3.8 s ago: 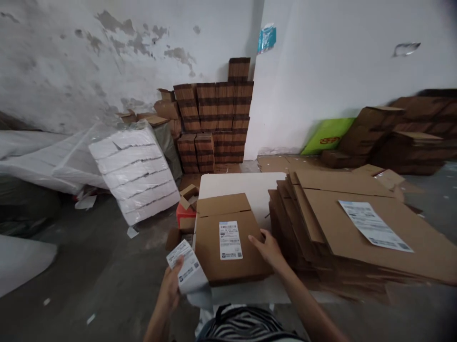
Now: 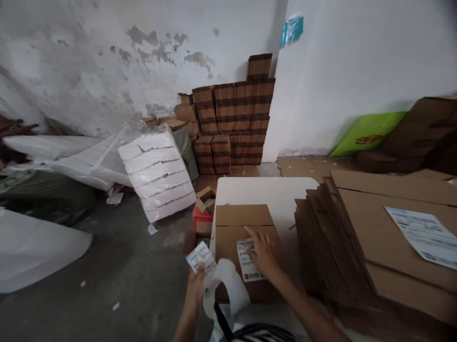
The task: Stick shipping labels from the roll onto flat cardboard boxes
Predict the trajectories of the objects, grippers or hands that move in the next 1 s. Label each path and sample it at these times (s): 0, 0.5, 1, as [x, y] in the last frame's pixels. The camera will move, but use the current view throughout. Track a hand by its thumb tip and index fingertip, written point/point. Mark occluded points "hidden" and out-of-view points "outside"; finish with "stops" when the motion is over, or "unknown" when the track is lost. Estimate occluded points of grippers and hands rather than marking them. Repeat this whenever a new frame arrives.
strip of shipping labels: [208, 268] [216, 275] [230, 252]
flat cardboard box: [246, 247] [263, 236] [419, 239]
white shipping label: [250, 259] [263, 246] [436, 241]
left hand: [203, 261]/[206, 262] [212, 259]/[213, 256] [241, 273]/[240, 261]
right hand: [252, 247]/[249, 233] [309, 238]/[315, 227] [273, 266]/[268, 239]

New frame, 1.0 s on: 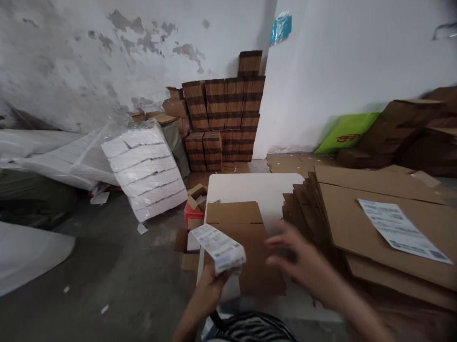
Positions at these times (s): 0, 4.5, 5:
strip of shipping labels: [220, 249] [209, 280] [209, 279]
flat cardboard box: hidden [235, 246] [267, 242]
white shipping label: hidden [241, 258] [283, 255]
left hand: [230, 270]/[230, 257] [203, 269]/[205, 271] [204, 261]/[210, 257]
right hand: [260, 261]/[256, 235] [250, 256]/[253, 237] unknown

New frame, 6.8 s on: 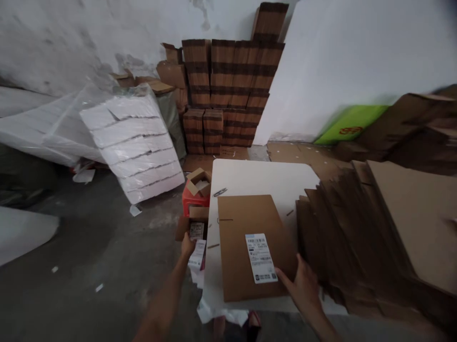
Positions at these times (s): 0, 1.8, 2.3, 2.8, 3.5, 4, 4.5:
strip of shipping labels: [197, 255] hidden [199, 291] [199, 291] [199, 291] [199, 291] hidden
flat cardboard box: [255, 245] outside outside outside outside outside hidden
flat cardboard box: hidden [313, 281] [304, 278] [299, 286] [291, 287] hidden hidden
white shipping label: [261, 258] outside outside outside outside outside hidden
left hand: [196, 236]/[193, 234] [275, 312]/[269, 281] [258, 310]/[237, 287] [251, 315]/[230, 292] [249, 323]/[237, 297] [254, 323]/[238, 295] outside
right hand: [280, 267]/[299, 255] outside/[323, 297] [321, 314]/[312, 307] [313, 311]/[305, 307] [273, 331]/[275, 318] unknown

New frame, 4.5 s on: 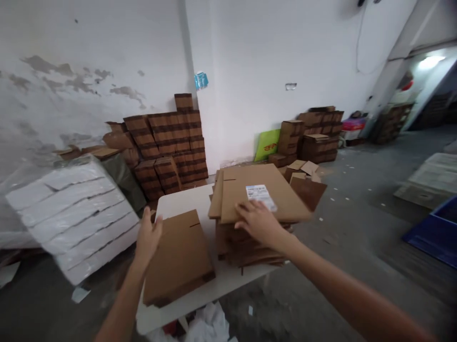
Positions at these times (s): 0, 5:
stack of flat cardboard boxes: [253, 223] [258, 195]
left hand: [163, 217]/[153, 208] [294, 178]/[290, 192]
right hand: [242, 217]/[235, 200] [252, 162]/[242, 164]

